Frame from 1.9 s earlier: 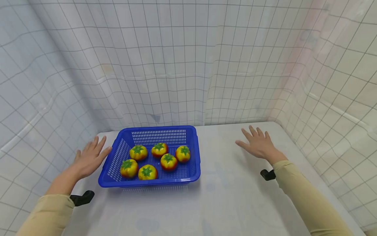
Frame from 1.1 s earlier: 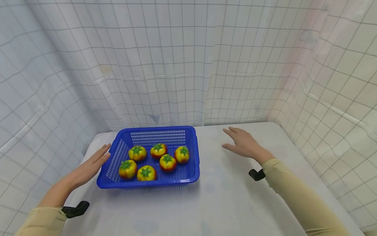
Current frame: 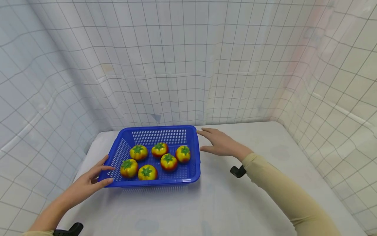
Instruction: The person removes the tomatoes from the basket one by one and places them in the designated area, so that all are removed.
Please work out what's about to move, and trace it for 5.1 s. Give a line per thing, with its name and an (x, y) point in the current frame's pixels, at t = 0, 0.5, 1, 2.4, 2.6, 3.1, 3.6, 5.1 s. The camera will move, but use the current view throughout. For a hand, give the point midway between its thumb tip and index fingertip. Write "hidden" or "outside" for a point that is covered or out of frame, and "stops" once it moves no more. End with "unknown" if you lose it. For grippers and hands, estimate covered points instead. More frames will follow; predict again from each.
yellow-red tomato: (160, 150) (160, 150) (160, 150) (160, 150) (160, 150) (160, 150) (159, 150) (161, 139)
left hand: (109, 173) (107, 181) stops
right hand: (192, 140) (178, 140) (164, 139) (154, 144) (154, 144) (153, 147) (154, 147) (157, 138)

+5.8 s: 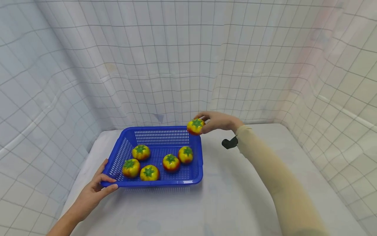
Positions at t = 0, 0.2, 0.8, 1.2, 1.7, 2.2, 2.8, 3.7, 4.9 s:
yellow-red tomato: (196, 127) (209, 128) (230, 141) (231, 145) stops
right hand: (191, 126) (205, 127) (226, 140) (226, 144) (226, 146) (226, 146) (227, 145) (232, 142) (203, 129)

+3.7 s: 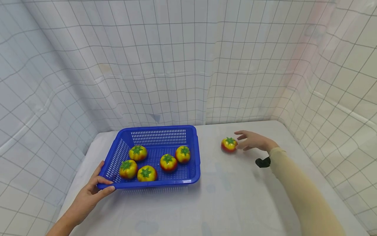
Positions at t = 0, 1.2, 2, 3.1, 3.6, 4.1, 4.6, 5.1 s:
yellow-red tomato: (168, 163) (168, 163) (168, 163) (168, 162) (168, 162) (164, 156) (165, 145) (177, 138)
right hand: (229, 140) (200, 128) (162, 144) (161, 162) (161, 163) (157, 155) (159, 145) (172, 138)

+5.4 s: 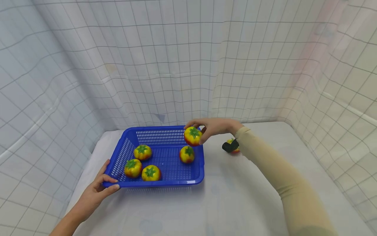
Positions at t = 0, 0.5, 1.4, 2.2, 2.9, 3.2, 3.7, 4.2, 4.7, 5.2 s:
yellow-red tomato: (193, 136) (212, 133) (245, 132) (257, 140) (255, 145) stops
right hand: (187, 136) (206, 132) (238, 131) (251, 139) (249, 144) (248, 144) (248, 144) (248, 144) (252, 143) (256, 137)

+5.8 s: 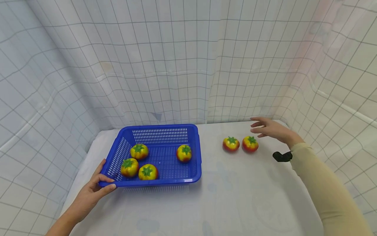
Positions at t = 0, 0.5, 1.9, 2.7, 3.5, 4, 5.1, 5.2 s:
right hand: (244, 125) (225, 123) (160, 143) (146, 161) (144, 171) (143, 173) stops

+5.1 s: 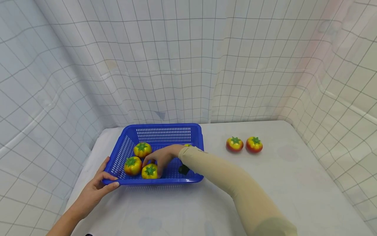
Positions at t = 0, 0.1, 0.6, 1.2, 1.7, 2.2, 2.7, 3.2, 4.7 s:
yellow-red tomato: (151, 172) (150, 172) (155, 163) (164, 152) (183, 143) (208, 133) (233, 131) (255, 131) (273, 144)
right hand: (144, 173) (145, 172) (150, 163) (158, 151) (177, 141) (203, 132) (228, 130) (250, 131) (266, 142)

